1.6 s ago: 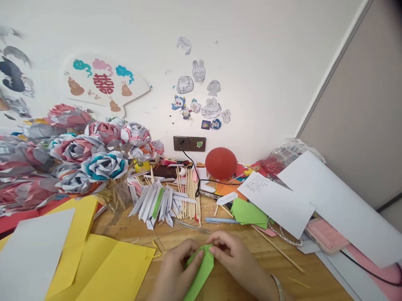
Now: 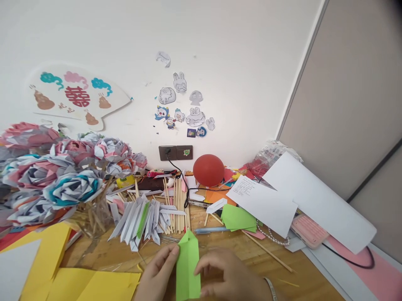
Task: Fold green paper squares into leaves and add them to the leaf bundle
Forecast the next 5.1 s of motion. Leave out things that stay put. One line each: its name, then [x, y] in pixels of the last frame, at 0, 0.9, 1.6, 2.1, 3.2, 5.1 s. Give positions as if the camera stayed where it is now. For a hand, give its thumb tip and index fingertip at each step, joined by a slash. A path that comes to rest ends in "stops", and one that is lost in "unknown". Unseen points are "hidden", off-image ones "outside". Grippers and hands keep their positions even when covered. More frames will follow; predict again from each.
folded green paper leaf: [188, 269] [198, 253] [197, 251] [193, 248] [189, 248] hidden
left hand: [182, 248]/[185, 251] [193, 277]/[196, 278] [197, 271]/[193, 267] [197, 267]/[192, 267] [195, 266]/[187, 266] unknown
right hand: outside/[193, 278] [207, 275]/[205, 264] [203, 278]/[202, 281] [197, 268]/[197, 264] [195, 269]/[191, 258] unknown

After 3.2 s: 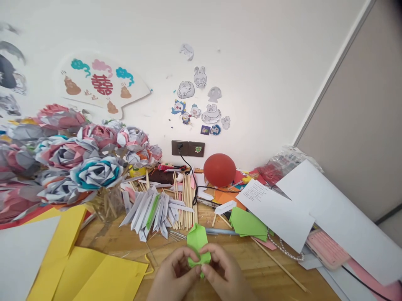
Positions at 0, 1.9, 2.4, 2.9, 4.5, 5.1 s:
folded green paper leaf: [198, 246] hidden hidden [215, 261] [209, 257] [210, 256]

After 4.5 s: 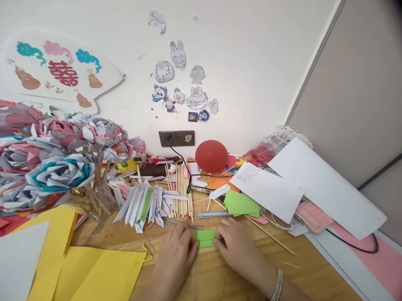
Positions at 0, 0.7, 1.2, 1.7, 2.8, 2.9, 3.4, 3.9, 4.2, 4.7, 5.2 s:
right hand: [217, 237]/[219, 243] [218, 242]/[219, 233] [209, 271]/[209, 275] [216, 252]/[207, 233] [218, 238]/[218, 240] [218, 238]/[218, 243] [221, 237]/[220, 239] [221, 234]/[222, 229] [222, 235]/[222, 229] [214, 233]/[205, 233] [209, 238]/[211, 243]

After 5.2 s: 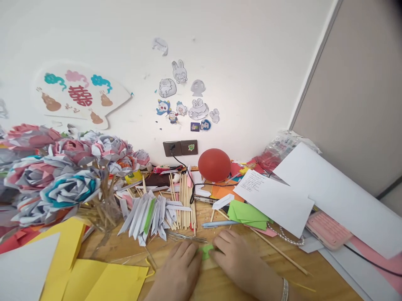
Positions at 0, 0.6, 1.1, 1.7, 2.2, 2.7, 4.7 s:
folded green paper leaf: [207, 251] [201, 258] [201, 267] [204, 261] [196, 263] [205, 256] [153, 220]
left hand: [197, 260]/[202, 260] [203, 259]/[204, 265] [201, 260]/[200, 280] [200, 258]/[199, 274] [192, 260]/[193, 261] [196, 259]/[193, 255] [142, 222]/[140, 234]
right hand: [213, 253]/[215, 258] [206, 259]/[207, 262] [206, 265]/[207, 277] [215, 266]/[202, 261] [217, 261]/[201, 269] [214, 259]/[206, 245] [245, 217]/[241, 222]

